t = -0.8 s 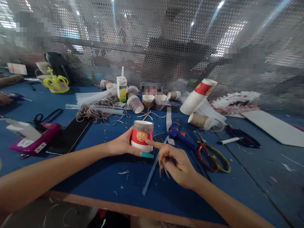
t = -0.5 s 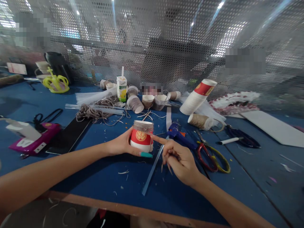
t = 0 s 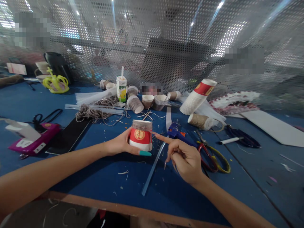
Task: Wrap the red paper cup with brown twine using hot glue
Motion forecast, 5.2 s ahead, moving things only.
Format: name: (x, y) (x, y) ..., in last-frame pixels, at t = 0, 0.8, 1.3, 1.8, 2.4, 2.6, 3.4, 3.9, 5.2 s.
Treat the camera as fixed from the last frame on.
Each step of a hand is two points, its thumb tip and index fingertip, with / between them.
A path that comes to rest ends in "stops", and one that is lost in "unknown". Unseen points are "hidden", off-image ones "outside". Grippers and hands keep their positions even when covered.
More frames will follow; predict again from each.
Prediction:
left hand: (144, 155)/(146, 131) (142, 156)/(148, 135) (141, 156)/(148, 134) (139, 156)/(148, 134) (137, 154)/(148, 135) (136, 149)/(146, 134) (134, 153)/(148, 137) (134, 152)/(147, 137) (149, 154)/(144, 133)
right hand: (173, 153)/(171, 160) (171, 158)/(168, 164) (176, 156)/(173, 164) (175, 155)/(173, 164) (176, 150)/(179, 149) (176, 155)/(178, 151) (170, 156)/(171, 157) (174, 152)/(173, 150) (163, 159)/(154, 159)

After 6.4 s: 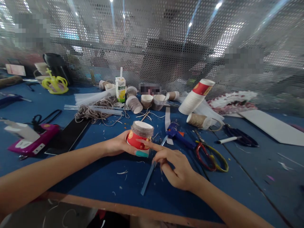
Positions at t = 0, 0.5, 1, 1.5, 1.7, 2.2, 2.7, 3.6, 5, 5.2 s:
red and white paper cup: (140, 138) (140, 138) (138, 137) (139, 136) (139, 133) (137, 134) (136, 130) (136, 131) (139, 137) (139, 137)
blue hot glue gun: (176, 133) (176, 133) (176, 133) (176, 133) (176, 133) (175, 132) (186, 121) (182, 131) (173, 146) (173, 146)
brown twine: (143, 130) (142, 129) (141, 127) (140, 126) (138, 122) (137, 126) (136, 121) (136, 121) (140, 128) (140, 128)
left hand: (141, 155)/(148, 140) (136, 152)/(146, 138) (130, 149)/(147, 136) (133, 149)/(147, 136) (134, 144)/(146, 130) (140, 145)/(143, 133) (136, 134)/(140, 128) (136, 140)/(142, 131) (141, 150)/(147, 134) (139, 150)/(147, 133)
right hand: (164, 161)/(156, 165) (167, 156)/(163, 164) (176, 152)/(173, 160) (174, 154)/(174, 166) (176, 133)/(177, 128) (177, 141)/(179, 131) (182, 126)/(183, 127) (168, 134)/(170, 140) (163, 147)/(169, 154) (164, 147)/(170, 153)

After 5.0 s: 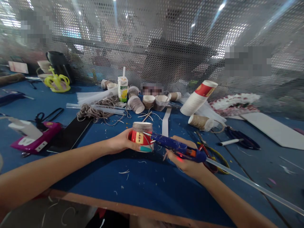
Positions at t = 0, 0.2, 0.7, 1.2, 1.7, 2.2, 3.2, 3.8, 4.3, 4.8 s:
red and white paper cup: (142, 137) (142, 137) (142, 136) (141, 135) (140, 134) (139, 130) (140, 133) (140, 134) (140, 133) (141, 137)
blue hot glue gun: (177, 147) (177, 147) (181, 147) (183, 145) (182, 144) (176, 132) (172, 133) stops
brown twine: (143, 128) (143, 128) (141, 127) (140, 125) (139, 125) (137, 120) (140, 126) (140, 126) (140, 124) (141, 128)
left hand: (144, 150)/(149, 134) (142, 150)/(149, 134) (140, 148)/(149, 133) (138, 147)/(148, 132) (137, 146)/(149, 129) (139, 139)/(142, 126) (146, 146)/(143, 128) (144, 146)/(145, 129) (143, 144)/(146, 129) (143, 150)/(149, 134)
right hand: (166, 148)/(172, 155) (166, 147)/(173, 154) (169, 148)/(175, 156) (170, 146)/(176, 154) (170, 144)/(176, 152) (169, 132)/(181, 135) (167, 163)/(159, 162) (164, 156)/(163, 156) (168, 151)/(172, 155) (162, 157)/(167, 155)

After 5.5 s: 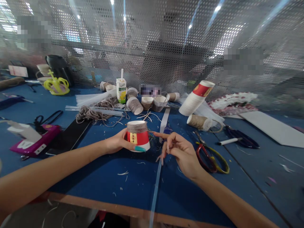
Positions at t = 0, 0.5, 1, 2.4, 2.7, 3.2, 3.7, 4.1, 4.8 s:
left hand: (139, 149)/(146, 133) (143, 151)/(146, 134) (143, 149)/(145, 132) (148, 149)/(141, 131) (146, 148)/(141, 133) (140, 145)/(144, 131) (140, 154)/(148, 138) (142, 155)/(148, 138) (135, 155)/(148, 140)
right hand: (166, 151)/(171, 147) (159, 164)/(161, 155) (166, 153)/(172, 150) (162, 160)/(154, 159) (163, 159)/(157, 159) (166, 154)/(163, 156) (163, 163)/(157, 166) (163, 162)/(157, 164) (166, 161)/(169, 159)

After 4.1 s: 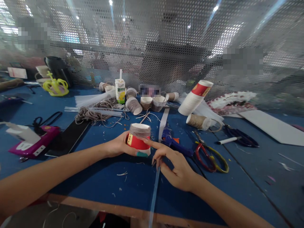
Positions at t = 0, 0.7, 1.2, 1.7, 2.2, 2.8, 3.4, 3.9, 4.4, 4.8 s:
red and white paper cup: (139, 140) (137, 142) (136, 137) (138, 139) (137, 141) (137, 143) (135, 139) (135, 130) (134, 131) (137, 132)
blue hot glue gun: (171, 139) (171, 139) (171, 139) (171, 139) (171, 139) (171, 139) (171, 139) (170, 137) (172, 136) (182, 119)
brown twine: (141, 132) (139, 131) (137, 126) (140, 128) (140, 129) (140, 131) (138, 129) (133, 120) (133, 122) (136, 122)
left hand: (141, 155)/(147, 138) (133, 155)/(147, 140) (129, 148)/(147, 133) (128, 148)/(146, 137) (124, 149)/(144, 140) (127, 151)/(144, 143) (129, 147)/(144, 138) (131, 137)/(141, 126) (135, 143)/(141, 130) (135, 142)/(142, 130)
right hand: (161, 161)/(156, 163) (165, 160)/(167, 159) (169, 150)/(173, 150) (172, 155)/(175, 149) (169, 156)/(172, 153) (166, 162)/(161, 163) (181, 132)/(186, 127) (166, 139)/(177, 138) (171, 142)/(176, 138) (175, 126)/(173, 123)

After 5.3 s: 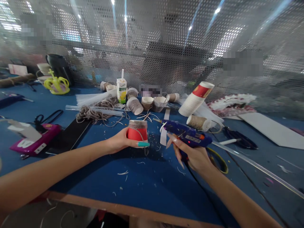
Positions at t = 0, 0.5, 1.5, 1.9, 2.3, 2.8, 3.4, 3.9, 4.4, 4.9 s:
blue hot glue gun: (186, 134) (173, 147) (173, 147) (175, 146) (176, 146) (177, 146) (178, 146) stops
right hand: (172, 137)/(172, 146) (160, 148)/(164, 154) (164, 148)/(168, 157) (165, 148)/(169, 157) (165, 147)/(168, 156) (166, 147)/(170, 156) (166, 147)/(171, 159) (167, 149)/(170, 158) (167, 148)/(171, 159) (168, 149)/(171, 160)

